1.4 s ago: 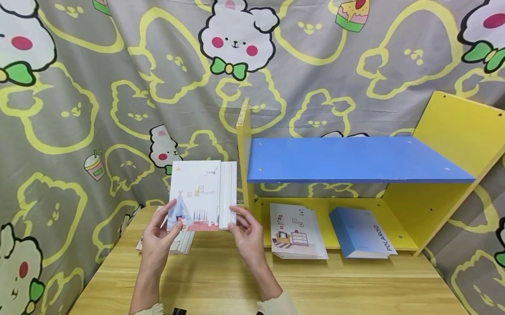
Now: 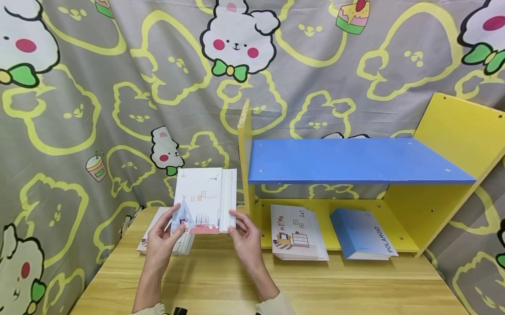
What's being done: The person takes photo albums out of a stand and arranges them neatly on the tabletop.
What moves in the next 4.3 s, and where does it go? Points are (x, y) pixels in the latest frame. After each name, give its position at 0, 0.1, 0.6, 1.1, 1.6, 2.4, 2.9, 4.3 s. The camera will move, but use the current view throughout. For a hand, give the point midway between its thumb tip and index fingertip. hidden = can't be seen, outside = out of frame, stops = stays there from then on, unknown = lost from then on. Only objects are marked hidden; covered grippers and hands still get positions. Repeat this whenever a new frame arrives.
white album stack with blue tent cover: (204, 200) (204, 201) (204, 203) (206, 205) (207, 208) (208, 212) (208, 214) (211, 223)
left hand: (180, 217) (180, 217) (181, 218) (181, 220) (183, 221) (185, 224) (186, 226) (189, 233)
right hand: (228, 222) (228, 222) (228, 223) (227, 225) (228, 226) (228, 229) (228, 231) (229, 238)

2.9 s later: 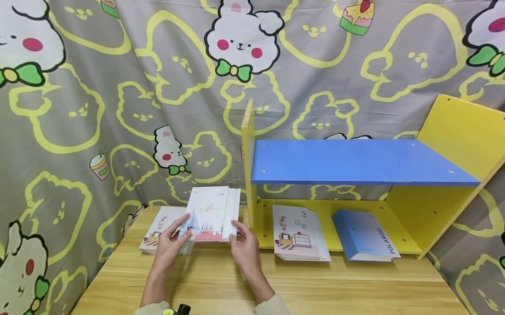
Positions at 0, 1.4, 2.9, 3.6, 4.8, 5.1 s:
white album stack with blue tent cover: (211, 214) (213, 223) (215, 230) stops
left hand: (189, 225) (191, 232) (194, 238) (195, 240) (193, 236) (193, 234)
right hand: (230, 231) (231, 238) (233, 242) stops

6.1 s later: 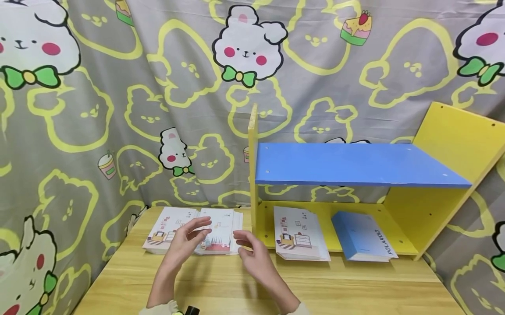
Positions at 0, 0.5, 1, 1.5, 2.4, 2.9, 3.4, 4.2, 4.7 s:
left hand: (208, 227) (216, 227) (221, 225) (226, 225) (233, 225) (236, 225) (239, 227) (246, 230) (249, 232)
right hand: (235, 243) (249, 236) (259, 233) (268, 230) (272, 230) (280, 228) (287, 227) (299, 223) (307, 221)

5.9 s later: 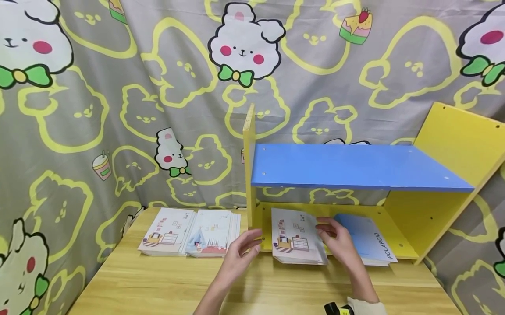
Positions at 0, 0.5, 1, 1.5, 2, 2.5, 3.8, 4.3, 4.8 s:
left hand: (261, 241) (268, 241) (271, 242) (273, 243) (276, 243) stops
right hand: (320, 227) (322, 230) (322, 234) (321, 240) (324, 245) (322, 246) (316, 247) stops

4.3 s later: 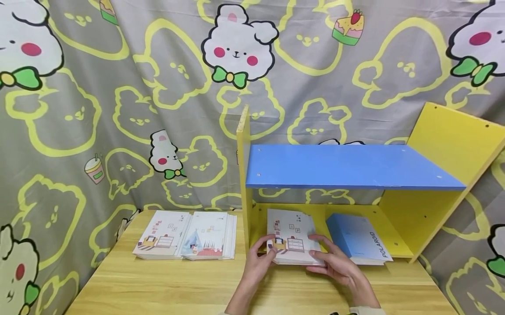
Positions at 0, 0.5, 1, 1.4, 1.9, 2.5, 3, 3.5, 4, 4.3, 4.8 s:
right hand: (311, 247) (312, 246) (313, 244) (313, 241) (314, 238) (315, 235) (319, 237) (322, 241) (326, 243) (325, 245) (324, 247)

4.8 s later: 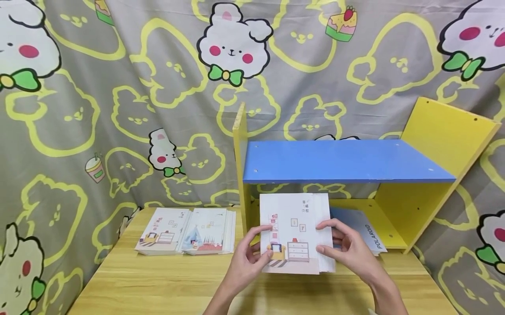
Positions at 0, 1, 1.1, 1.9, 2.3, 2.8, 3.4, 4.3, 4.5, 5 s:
white album stack with dresser cover: (297, 233) (286, 232) (284, 232) (269, 232) (261, 232) (251, 233) (238, 233) (225, 229) (221, 229) (211, 228)
left hand: (274, 241) (259, 239) (258, 239) (242, 239) (233, 239) (222, 242) (209, 241) (194, 237) (190, 236) (180, 235)
right hand: (319, 240) (309, 240) (308, 239) (293, 239) (284, 239) (274, 240) (265, 236) (253, 231) (249, 231) (240, 232)

